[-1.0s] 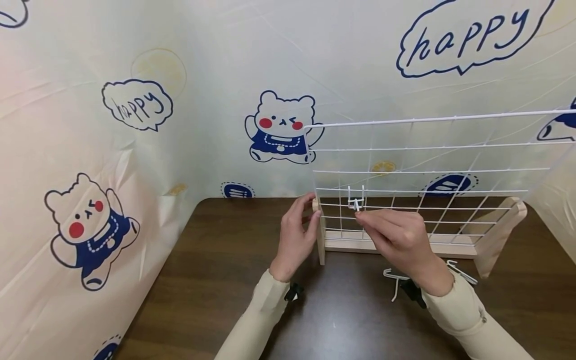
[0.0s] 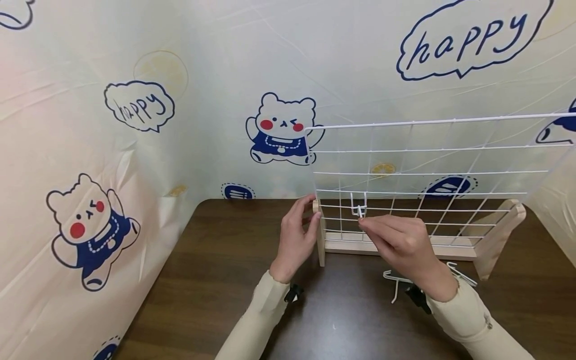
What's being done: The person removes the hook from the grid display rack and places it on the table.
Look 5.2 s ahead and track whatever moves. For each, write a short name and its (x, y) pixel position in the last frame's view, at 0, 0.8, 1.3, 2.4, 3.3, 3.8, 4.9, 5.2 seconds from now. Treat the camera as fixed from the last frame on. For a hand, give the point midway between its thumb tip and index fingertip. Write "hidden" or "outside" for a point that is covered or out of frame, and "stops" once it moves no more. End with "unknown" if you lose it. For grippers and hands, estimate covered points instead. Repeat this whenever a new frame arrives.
white metal display hook: (359, 208) (358, 212) (361, 213) (363, 223) (364, 232) (364, 234) (365, 243) (365, 248)
right hand: (353, 225) (353, 230) (355, 231) (358, 239) (362, 249) (362, 251) (362, 261) (364, 264)

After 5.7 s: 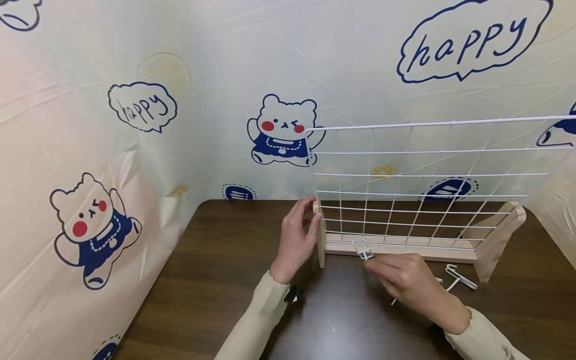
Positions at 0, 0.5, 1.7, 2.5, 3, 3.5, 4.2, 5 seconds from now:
white metal display hook: (364, 251) (364, 254) (365, 262) (364, 266) (363, 268) (363, 272) stops
right hand: (363, 268) (363, 270) (362, 277) (361, 282) (360, 284) (359, 287) (358, 287) (361, 290)

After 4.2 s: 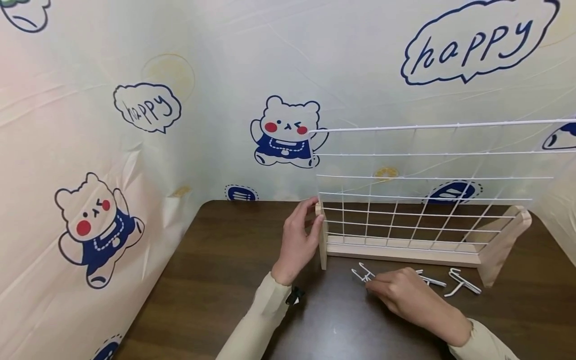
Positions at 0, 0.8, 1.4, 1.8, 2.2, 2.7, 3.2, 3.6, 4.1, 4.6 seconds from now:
right hand: (360, 289) (364, 293) (364, 296) (361, 296) (363, 298) (361, 301) (364, 302) (365, 303) stops

